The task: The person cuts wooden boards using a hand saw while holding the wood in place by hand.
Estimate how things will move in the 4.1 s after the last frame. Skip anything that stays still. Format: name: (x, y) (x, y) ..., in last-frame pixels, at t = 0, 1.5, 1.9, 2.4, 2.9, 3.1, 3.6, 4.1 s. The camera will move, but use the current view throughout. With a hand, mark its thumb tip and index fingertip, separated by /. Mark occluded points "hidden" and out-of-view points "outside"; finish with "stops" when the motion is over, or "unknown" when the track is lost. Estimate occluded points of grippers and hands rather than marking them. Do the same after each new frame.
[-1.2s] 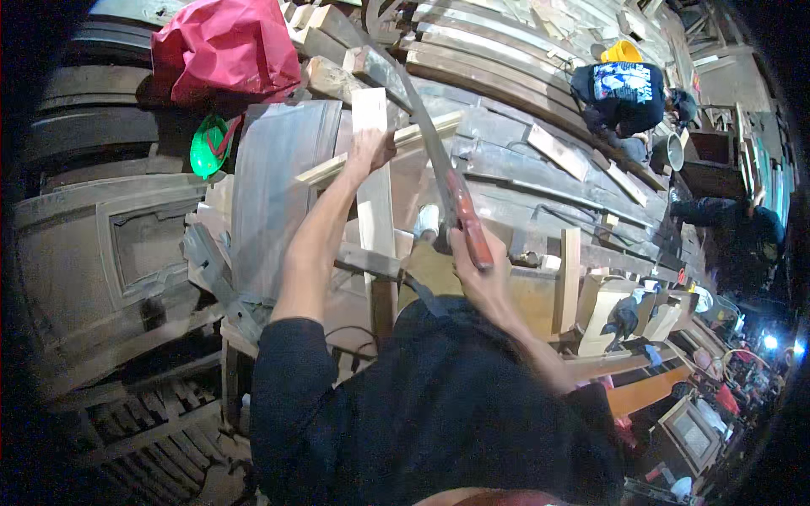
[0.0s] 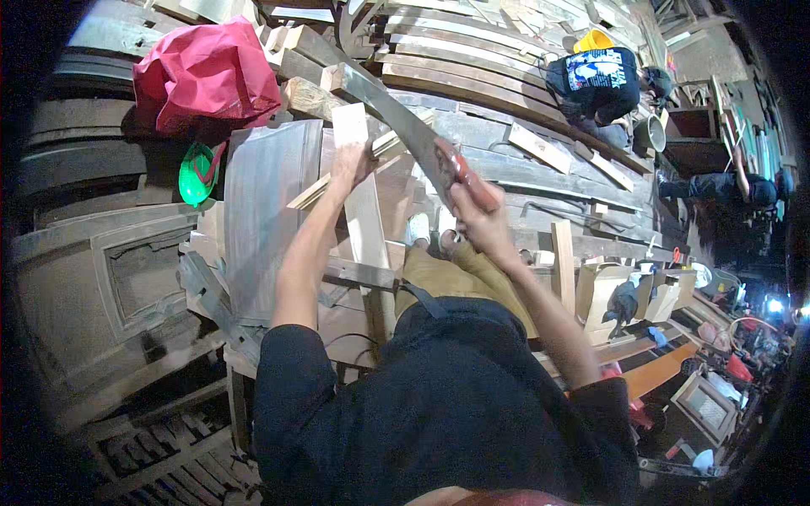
hand saw with red-brown handle: (418, 137) (423, 176) (423, 173) (431, 174) (434, 194) (446, 215) (570, 256) (476, 204)
narrow pale grooved wooden board: (367, 162) (359, 158) (361, 154) (361, 153) (363, 156) (360, 143) (356, 156) (357, 179)
left hand: (377, 159)/(370, 148) (372, 164)/(359, 152) (374, 162)/(357, 152) (374, 162)/(357, 151) (378, 166)/(359, 154) (373, 155)/(349, 146) (370, 159)/(351, 147) (361, 177)/(361, 172)
right hand: (454, 187)/(451, 179) (456, 245)/(459, 245) (458, 248)/(459, 242) (472, 248)/(471, 250) (474, 280)/(479, 277) (493, 300)/(494, 290) (592, 339)/(592, 339) (517, 291)/(520, 297)

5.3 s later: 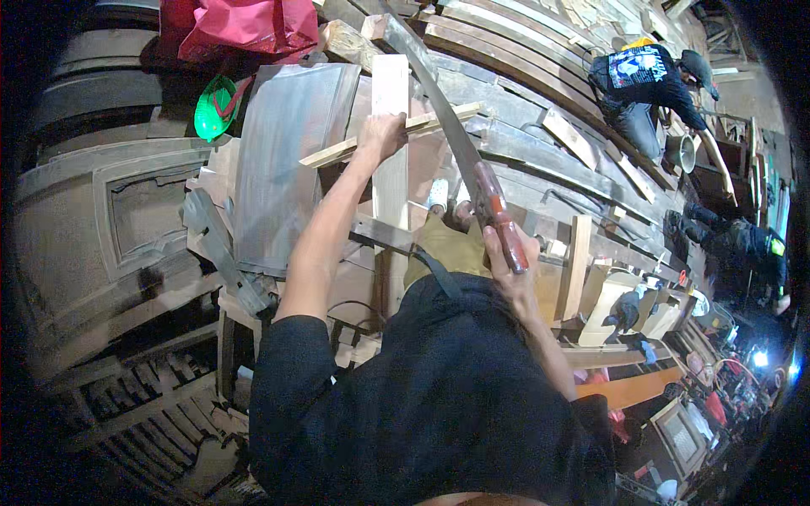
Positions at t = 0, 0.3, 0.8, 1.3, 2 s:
hand saw with red-brown handle: (463, 149) (460, 149) (440, 124) (451, 143) (454, 136)
left hand: (402, 129)/(397, 126) (411, 134)/(398, 125) (408, 144)/(403, 135) (408, 136)/(401, 128) (407, 128)/(403, 121)
right hand: (486, 229)/(491, 233) (484, 234)/(485, 222) (460, 195)/(461, 194) (457, 214)/(460, 220) (463, 216)/(461, 219)

